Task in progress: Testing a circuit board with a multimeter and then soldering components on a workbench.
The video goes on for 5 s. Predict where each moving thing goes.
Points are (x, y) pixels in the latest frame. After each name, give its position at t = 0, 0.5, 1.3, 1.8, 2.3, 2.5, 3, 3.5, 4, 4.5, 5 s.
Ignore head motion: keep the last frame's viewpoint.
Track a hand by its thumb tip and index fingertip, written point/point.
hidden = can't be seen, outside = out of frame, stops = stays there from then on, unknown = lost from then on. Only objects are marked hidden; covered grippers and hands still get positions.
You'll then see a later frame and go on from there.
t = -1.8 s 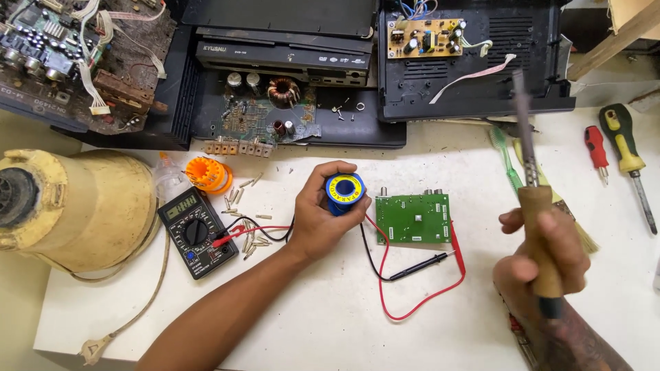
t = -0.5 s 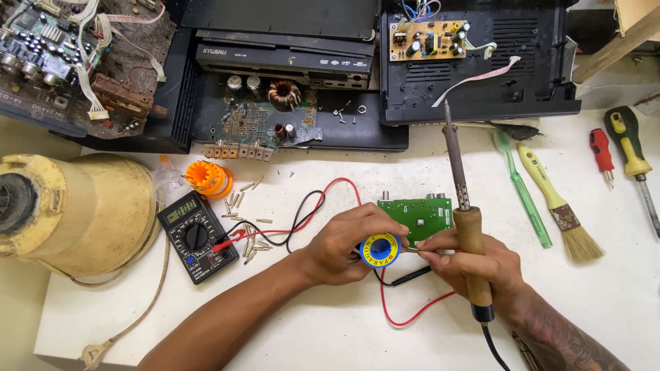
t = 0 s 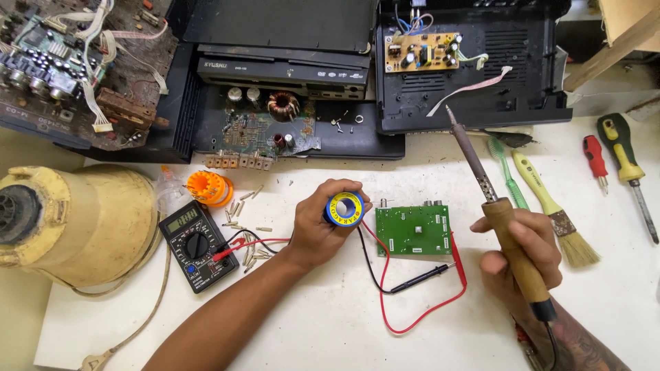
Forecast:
blue solder spool with yellow label: (345, 209) (341, 220) (343, 218) (343, 222) (346, 222) (347, 222) (349, 223) stops
soldering iron with wooden handle: (501, 220) (494, 232) (506, 221) (510, 210) (512, 223) (507, 219) (503, 221) stops
left hand: (368, 210)/(358, 187) (361, 229)/(349, 197) (366, 230)/(358, 198) (367, 232)/(363, 208) (366, 233)/(363, 208) (366, 232)/(364, 208) (366, 230)/(365, 208) stops
right hand: (490, 265)/(513, 228) (484, 267)/(496, 237) (532, 235)/(506, 204) (517, 216)/(507, 194) (528, 211)/(512, 212) (517, 210)/(504, 207) (510, 212)/(499, 209) stops

